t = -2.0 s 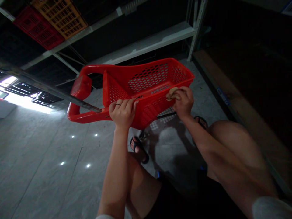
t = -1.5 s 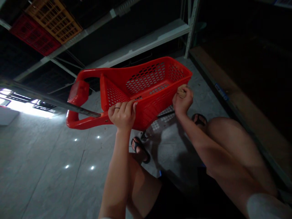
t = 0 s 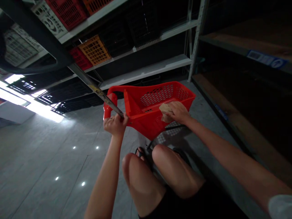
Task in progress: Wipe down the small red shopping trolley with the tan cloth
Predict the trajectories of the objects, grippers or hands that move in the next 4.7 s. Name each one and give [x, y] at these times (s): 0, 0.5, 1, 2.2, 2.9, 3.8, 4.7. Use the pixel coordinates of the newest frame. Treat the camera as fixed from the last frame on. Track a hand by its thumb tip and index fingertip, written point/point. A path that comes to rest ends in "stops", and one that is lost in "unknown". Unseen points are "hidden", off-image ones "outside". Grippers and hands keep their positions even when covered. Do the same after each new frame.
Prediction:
small red shopping trolley: [151, 108] [166, 97] [183, 98] [188, 104] [183, 101] [185, 101] [184, 99]
tan cloth: [167, 111] [162, 103] [220, 90] [156, 99] hidden [161, 114] [171, 112]
left hand: [124, 112]/[121, 120] [143, 104]/[139, 111] [153, 102]/[147, 107] [161, 110]/[158, 109] [158, 105]/[152, 105] stops
right hand: [164, 112]/[165, 107] [165, 107]/[160, 103] [222, 90]/[216, 95] [163, 98]/[156, 85] unknown

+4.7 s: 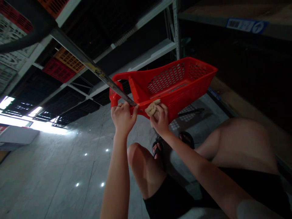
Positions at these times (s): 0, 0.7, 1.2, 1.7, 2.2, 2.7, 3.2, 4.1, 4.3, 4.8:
small red shopping trolley: [162, 92] [161, 91] [161, 90] [161, 91] [161, 88] [162, 91] [163, 89] [161, 90] [160, 99] [162, 100]
tan cloth: [152, 108] [186, 96] [178, 102] [164, 122] [161, 119] [176, 94] [180, 92] [167, 111] [139, 91] [108, 81]
left hand: [136, 106]/[130, 107] [152, 100]/[151, 102] [151, 100]/[150, 102] [150, 100]/[149, 102] [154, 99]/[153, 101] [154, 100]/[153, 102] [157, 98]/[155, 102] [159, 103]/[163, 99] [132, 109]/[126, 96] [135, 110]/[133, 108]
right hand: [150, 114]/[152, 105] [185, 100]/[190, 92] [179, 102]/[179, 98] [165, 122]/[163, 119] [160, 118]/[159, 116] [170, 101]/[167, 99] [184, 98]/[180, 91] [162, 114]/[161, 110] [143, 96]/[135, 89] [111, 75]/[100, 64]

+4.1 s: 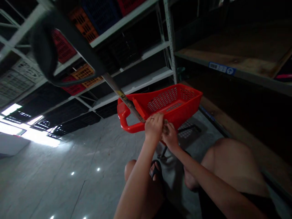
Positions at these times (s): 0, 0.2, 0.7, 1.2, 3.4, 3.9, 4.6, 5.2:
small red shopping trolley: [161, 109] [160, 117] [162, 117] [160, 116] [159, 117] [159, 116] [158, 119] [159, 121]
tan cloth: [166, 127] [143, 110] [120, 101] [144, 93] hidden [163, 116] [156, 123] [179, 106]
left hand: [159, 120]/[162, 117] [136, 124]/[133, 113] [138, 125]/[136, 123] [156, 122]/[151, 122] [144, 123]/[145, 128] [150, 122]/[151, 123] [136, 125]/[144, 132] [138, 129]/[148, 133]
right hand: [162, 130]/[160, 127] [146, 114]/[140, 108] [124, 97]/[117, 89] [148, 94]/[139, 82] unknown

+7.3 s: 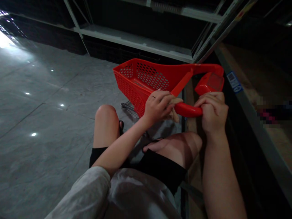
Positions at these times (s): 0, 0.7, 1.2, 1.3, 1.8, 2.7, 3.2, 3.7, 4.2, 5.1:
small red shopping trolley: [160, 85] [165, 84] [168, 81] [169, 80] [168, 75] [165, 72] [165, 73] [166, 76] [165, 72] [165, 71]
tan cloth: [174, 107] [159, 98] [155, 93] [174, 89] [136, 82] [143, 82] [141, 82] [141, 82] [153, 79] [146, 92]
left hand: [173, 103]/[172, 97] [160, 94]/[156, 91] [159, 88]/[153, 86] [174, 90]/[170, 86] [137, 80]/[133, 78] [141, 82]/[143, 75] [137, 72]/[140, 71] [130, 81]/[125, 84] [140, 85]/[140, 86] [142, 81]/[140, 85]
right hand: [203, 104]/[196, 111] [178, 83]/[176, 86] [183, 81]/[184, 84] [186, 80]/[186, 82] [184, 77]/[182, 76] [152, 82]/[150, 75] [144, 86]/[143, 81] [144, 87]/[141, 86] [146, 87]/[145, 83] [146, 95]/[143, 93]

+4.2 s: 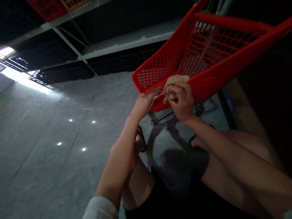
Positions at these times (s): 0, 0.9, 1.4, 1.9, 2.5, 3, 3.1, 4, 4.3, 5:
small red shopping trolley: [192, 66] [190, 62] [190, 68] [186, 69] [173, 75] [170, 75] [168, 74] [162, 81] [159, 79] [163, 79]
tan cloth: [175, 84] [168, 100] [179, 103] [197, 85] [178, 92] [230, 53] [206, 77] [265, 24] [208, 69] [203, 77]
left hand: [158, 97]/[157, 96] [159, 91]/[157, 95] [177, 89]/[169, 95] [169, 94]/[163, 99] [151, 99]/[141, 108] [173, 80]/[170, 84] [172, 80]/[170, 83] [165, 88]/[163, 90] [165, 87]/[163, 89] [177, 88]/[172, 89]
right hand: [168, 96]/[165, 93] [168, 104]/[165, 102] [174, 107]/[173, 106] [190, 90]/[194, 84] [174, 95]/[176, 90] [219, 63]/[230, 51] [200, 81]/[205, 73] [253, 35]/[269, 15] [199, 78]/[199, 69] [194, 84]/[194, 78]

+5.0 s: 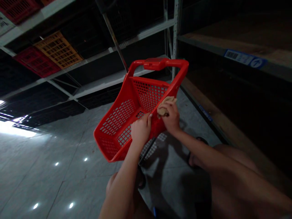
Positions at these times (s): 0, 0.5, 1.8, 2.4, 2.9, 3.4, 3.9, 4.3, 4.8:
small red shopping trolley: [138, 111] [139, 109] [137, 100] [136, 100] [133, 96] [132, 97] [133, 97] stops
tan cloth: [166, 106] [165, 111] [156, 122] [167, 116] [152, 122] [157, 120] [162, 117] [171, 104] [167, 118]
left hand: [150, 116]/[149, 117] [148, 120]/[151, 114] [135, 125]/[134, 130] [147, 128]/[146, 127] [147, 122]/[144, 125] [152, 120]/[149, 123] [150, 121]/[148, 126] [151, 122]/[148, 126] [153, 124]/[153, 120]
right hand: [162, 111]/[160, 107] [163, 113]/[163, 107] [155, 128]/[151, 123] [163, 122]/[163, 117] [151, 127]/[151, 123] [153, 124]/[155, 120] [159, 121]/[159, 117] [170, 107]/[170, 103] [166, 116]/[168, 114]

